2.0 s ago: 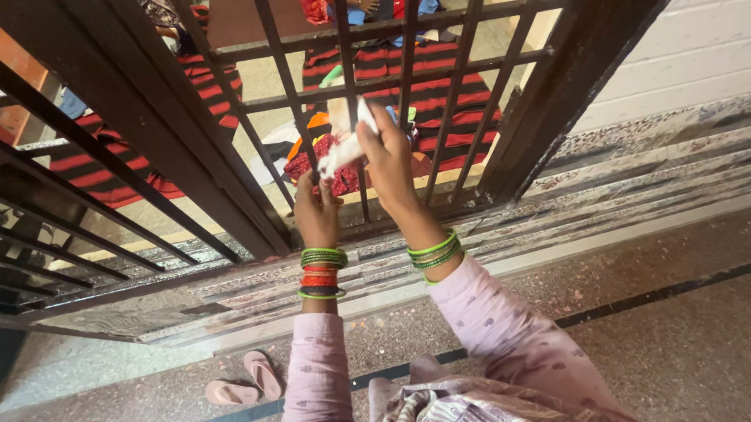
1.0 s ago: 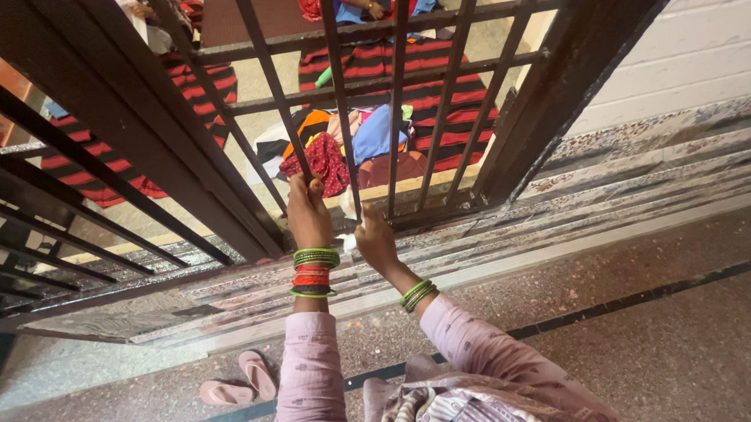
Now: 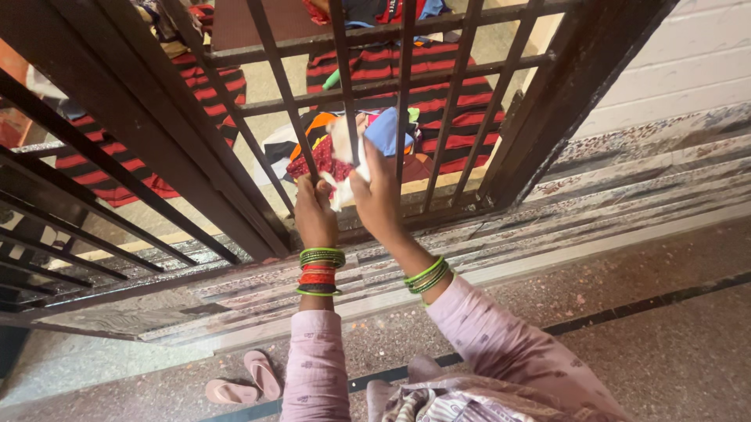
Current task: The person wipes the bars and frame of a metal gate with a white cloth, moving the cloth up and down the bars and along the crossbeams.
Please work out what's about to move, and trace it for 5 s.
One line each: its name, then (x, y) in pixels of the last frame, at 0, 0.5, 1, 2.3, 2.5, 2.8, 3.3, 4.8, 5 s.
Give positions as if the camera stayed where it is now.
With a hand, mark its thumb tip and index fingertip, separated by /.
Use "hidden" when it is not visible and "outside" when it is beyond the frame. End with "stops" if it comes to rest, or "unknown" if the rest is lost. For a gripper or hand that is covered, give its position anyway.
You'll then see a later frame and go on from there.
white cloth: (350, 162) (361, 234) (349, 236) (320, 154) (309, 168) (331, 201) (360, 243) (444, 206) (442, 205)
left hand: (322, 181)/(319, 181) (322, 179)/(321, 182) (322, 180)/(320, 182) (299, 177)/(297, 164) (302, 174)/(287, 153) (318, 190)/(312, 183) (330, 208)/(327, 212) stops
right hand: (353, 170)/(362, 132) (365, 228)/(374, 208) (348, 233)/(342, 222) (316, 155)/(321, 120) (308, 191)/(309, 157) (336, 221)/(326, 196) (382, 248)/(358, 240) (452, 221)/(447, 206) (450, 221)/(444, 208)

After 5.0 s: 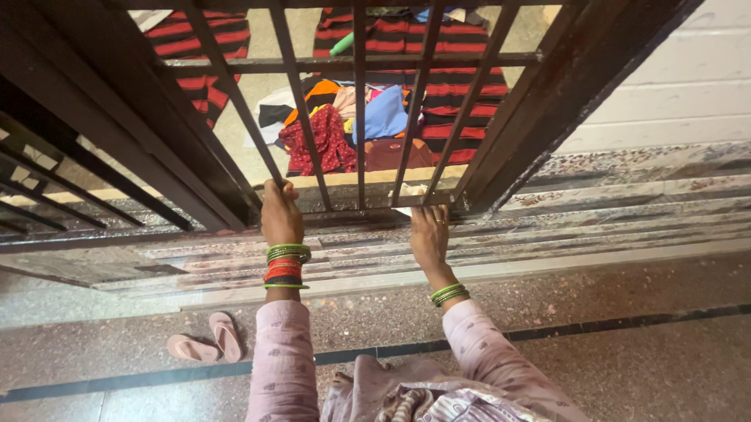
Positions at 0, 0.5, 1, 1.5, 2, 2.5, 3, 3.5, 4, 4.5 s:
white cloth: (410, 199) (355, 205) (319, 218) (341, 214) (341, 199) (338, 218) (321, 211) (276, 236) (258, 191) (211, 144)
left hand: (286, 185)/(285, 187) (288, 187)/(285, 188) (297, 186)/(292, 186) (302, 181)/(298, 179) (308, 186)/(302, 183) (305, 189)/(299, 188) (217, 185)/(216, 175) (238, 183)/(233, 160) (230, 195)/(235, 177) (228, 192)/(231, 176)
right hand: (414, 217)/(411, 203) (362, 228)/(340, 211) (306, 240)/(303, 225) (350, 218)/(347, 219) (330, 221)/(333, 216) (311, 232)/(310, 220) (329, 221)/(324, 217) (287, 222)/(284, 212) (264, 175)/(265, 159) (230, 145)/(203, 125)

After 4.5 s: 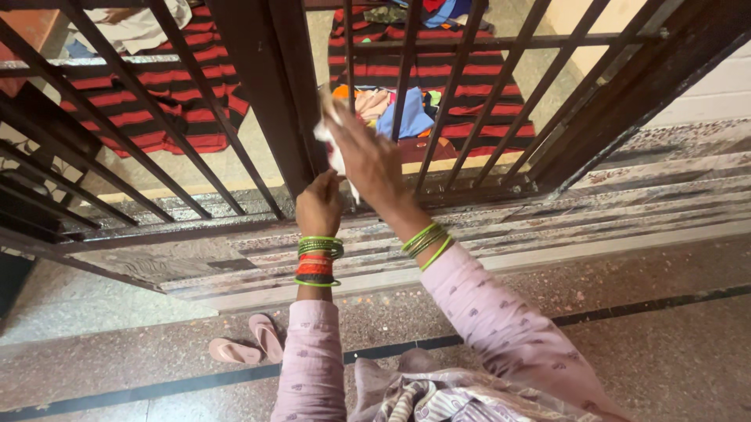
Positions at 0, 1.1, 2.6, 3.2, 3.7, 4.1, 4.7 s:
white cloth: (334, 135) (412, 218) (375, 143) (360, 198) (329, 230) (336, 222) (337, 144)
left hand: (334, 183)/(335, 168) (354, 178)/(347, 158) (344, 170)/(344, 165) (335, 172)/(337, 179) (253, 177)/(237, 169) (258, 171)/(253, 161) (275, 175)/(270, 163)
right hand: (349, 135)/(331, 117) (419, 217)/(414, 207) (381, 153)/(385, 121) (365, 210)/(368, 185) (339, 226)/(340, 203) (346, 217)/(348, 200) (344, 156)/(363, 127)

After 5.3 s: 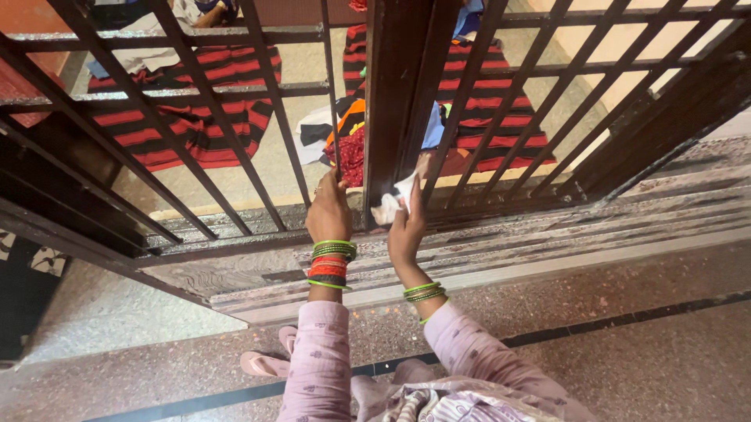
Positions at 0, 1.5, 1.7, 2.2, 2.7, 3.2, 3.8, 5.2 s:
white cloth: (398, 198) (370, 205) (374, 197) (386, 116) (367, 206) (374, 188) (376, 158) (381, 111)
right hand: (402, 207)/(415, 179) (373, 226)/(369, 208) (377, 216)/(372, 199) (388, 146)/(373, 122) (378, 222)/(364, 216) (374, 204)/(367, 192) (373, 183)/(365, 165) (381, 134)/(365, 119)

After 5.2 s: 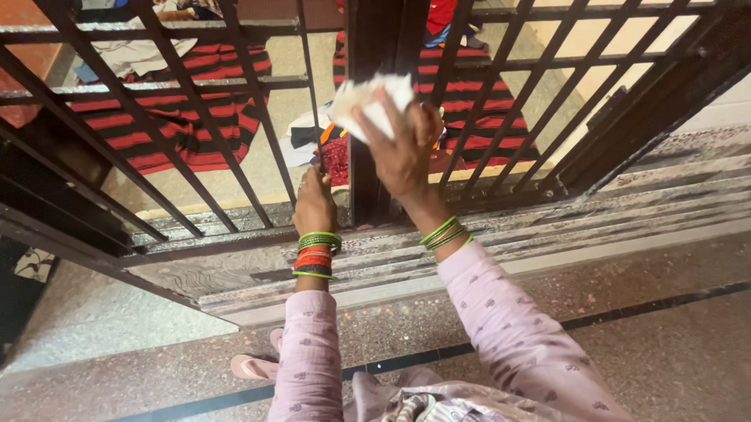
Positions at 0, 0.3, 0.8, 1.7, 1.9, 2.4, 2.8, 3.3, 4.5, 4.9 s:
white cloth: (371, 104) (359, 192) (363, 213) (350, 223) (341, 179) (334, 137) (329, 189) (337, 222) (341, 226) (338, 203)
left hand: (326, 179)/(321, 170) (326, 179)/(322, 171) (328, 178)/(323, 169) (340, 184)/(333, 173) (336, 183)/(331, 172) (305, 166)/(291, 152) (307, 165)/(302, 165) stops
right hand: (372, 127)/(355, 112) (372, 208)/(351, 198) (362, 232)/(351, 214) (349, 212)/(342, 206) (347, 185)/(339, 179) (335, 135)/(342, 116) (337, 189)/(346, 181) (339, 212)/(347, 208) (342, 217)/(353, 212) (342, 206)/(344, 194)

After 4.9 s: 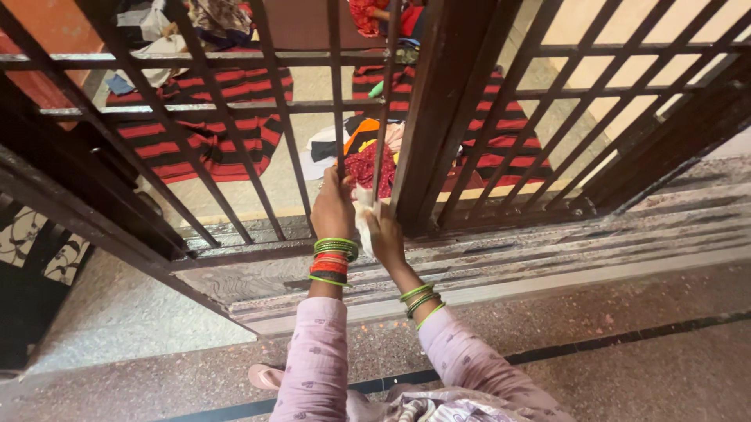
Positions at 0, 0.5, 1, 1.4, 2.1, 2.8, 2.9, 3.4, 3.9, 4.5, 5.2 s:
white cloth: (365, 215) (376, 140) (369, 199) (368, 235) (378, 151) (364, 215) (362, 221) (352, 238) (362, 153) (346, 198) (347, 184)
left hand: (346, 178)/(339, 177) (349, 179)/(340, 179) (348, 182)/(342, 178) (349, 180)/(342, 176) (354, 181)/(344, 177) (349, 180)/(341, 178) (345, 182)/(337, 178) (308, 189)/(297, 180) (313, 188)/(307, 188) stops
right hand: (369, 218)/(371, 206) (379, 143)/(388, 124) (371, 201)/(379, 189) (368, 232)/(372, 224) (390, 176)/(382, 151) (366, 230)/(365, 210) (358, 234)/(362, 215) (356, 224)/(351, 221) (354, 161)/(362, 141) (347, 202)/(359, 192) (351, 186)/(357, 174)

